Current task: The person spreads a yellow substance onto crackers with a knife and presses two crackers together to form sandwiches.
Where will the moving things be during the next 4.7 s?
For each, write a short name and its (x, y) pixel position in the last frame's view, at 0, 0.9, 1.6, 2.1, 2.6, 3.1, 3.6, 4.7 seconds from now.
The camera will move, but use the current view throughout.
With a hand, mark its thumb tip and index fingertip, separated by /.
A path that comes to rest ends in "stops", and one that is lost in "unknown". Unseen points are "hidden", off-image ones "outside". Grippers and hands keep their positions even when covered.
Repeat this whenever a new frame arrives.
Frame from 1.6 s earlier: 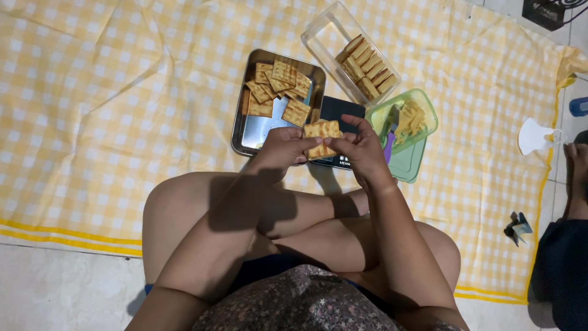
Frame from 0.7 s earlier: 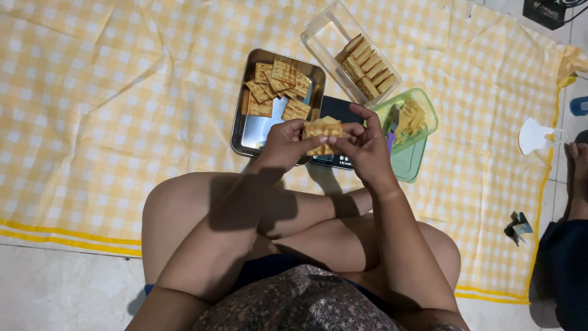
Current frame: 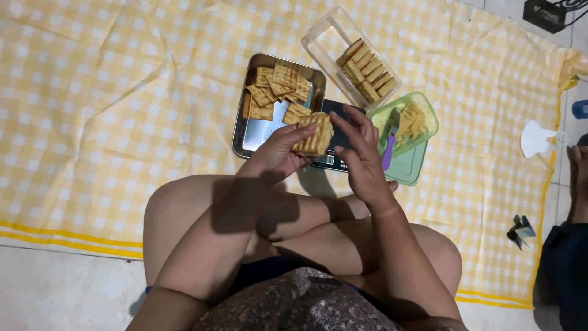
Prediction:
cracker sandwich with yellow filling: (313, 134) (306, 129) (304, 125) (309, 132) (307, 132) (302, 126) (305, 132) (305, 132)
left hand: (315, 128)/(319, 129) (308, 117)/(311, 123) (303, 115)/(307, 117) (308, 120)/(308, 121) (310, 117)/(311, 124) (303, 109)/(305, 116) (309, 117)/(310, 123) (309, 117)/(310, 123)
right hand: (339, 149)/(333, 114) (321, 168)/(316, 129) (325, 177)/(307, 148) (329, 167)/(348, 117) (323, 162)/(325, 117) (331, 161)/(321, 127) (327, 161)/(319, 118) (328, 153)/(319, 118)

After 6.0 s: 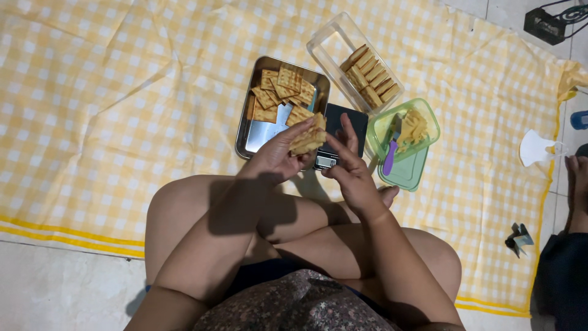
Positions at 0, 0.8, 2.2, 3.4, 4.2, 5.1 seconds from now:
left hand: (314, 121)/(315, 130) (304, 122)/(302, 131) (316, 122)/(314, 130) (308, 119)/(307, 129) (314, 121)/(313, 133) (313, 124)/(311, 135)
right hand: (325, 173)/(324, 135) (318, 161)/(304, 137) (322, 176)/(322, 133) (328, 178)/(326, 133) (331, 175)/(341, 126) (297, 171)/(313, 128)

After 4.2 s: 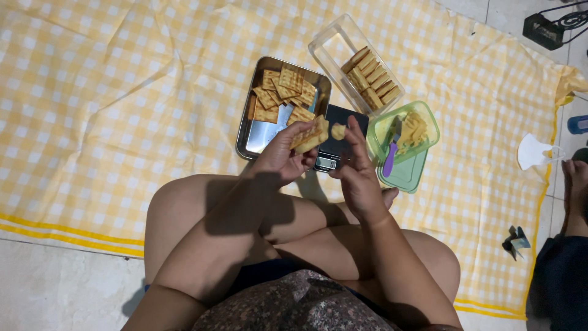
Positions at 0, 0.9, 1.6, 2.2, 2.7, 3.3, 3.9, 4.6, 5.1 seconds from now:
right hand: (332, 176)/(342, 127) (297, 172)/(315, 129) (300, 175)/(315, 131) (335, 162)/(329, 132) (317, 165)/(321, 129) (320, 173)/(323, 135) (346, 162)/(326, 132) (316, 167)/(317, 131) (309, 170)/(305, 139)

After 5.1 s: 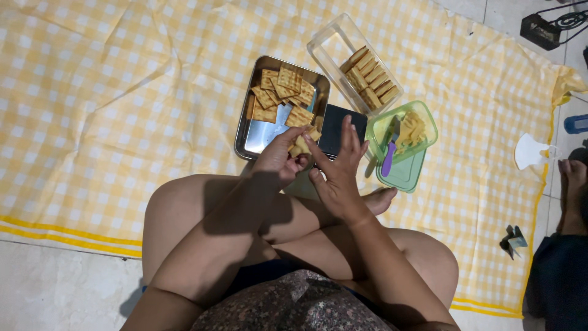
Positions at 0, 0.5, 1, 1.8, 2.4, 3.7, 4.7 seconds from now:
right hand: (308, 170)/(304, 139) (363, 150)/(361, 115) (354, 147)/(345, 121) (299, 171)/(307, 135) (292, 173)/(297, 138) (349, 151)/(339, 123) (395, 128)/(364, 132)

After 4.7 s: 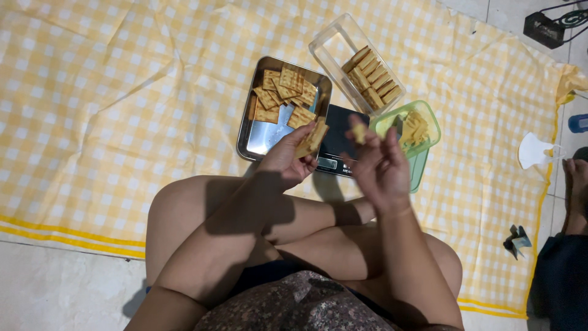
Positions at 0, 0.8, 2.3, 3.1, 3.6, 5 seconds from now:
cracker sandwich with yellow filling: (312, 139) (313, 140) (316, 139) (320, 141) (321, 143) (349, 153)
left hand: (317, 123)/(315, 140) (320, 123)/(316, 137) (320, 122)/(318, 136) (326, 123)/(321, 137) (326, 127)/(327, 139) (345, 165)/(345, 145)
right hand: (398, 128)/(366, 132) (406, 165)/(408, 149) (344, 166)/(318, 149) (333, 176)/(330, 153) (329, 174)/(333, 141) (349, 164)/(392, 120)

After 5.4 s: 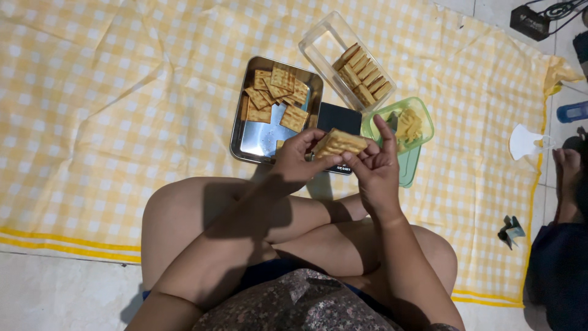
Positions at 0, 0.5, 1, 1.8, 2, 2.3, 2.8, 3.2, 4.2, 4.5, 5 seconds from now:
cracker sandwich with yellow filling: (340, 145) (331, 148) (326, 173) (319, 174) (318, 171) (316, 164) (316, 154) (317, 150) (313, 141) (318, 140) (325, 148)
left hand: (339, 160)/(335, 140) (333, 154)/(332, 139) (328, 166)/(334, 165) (321, 168)/(332, 162) (320, 162)/(330, 160) (320, 153)/(329, 151) (317, 142)/(325, 143) (318, 135)/(326, 140) (315, 129)/(322, 138) (313, 129)/(326, 139) (327, 137)/(334, 139)
right hand: (344, 157)/(380, 119) (329, 173)/(365, 123) (375, 176)/(341, 134) (394, 172)/(343, 149) (379, 173)/(334, 144) (382, 167)/(333, 143) (383, 167)/(330, 149) (352, 185)/(330, 145) (315, 191)/(300, 162) (313, 178)/(309, 155) (330, 164)/(334, 149)

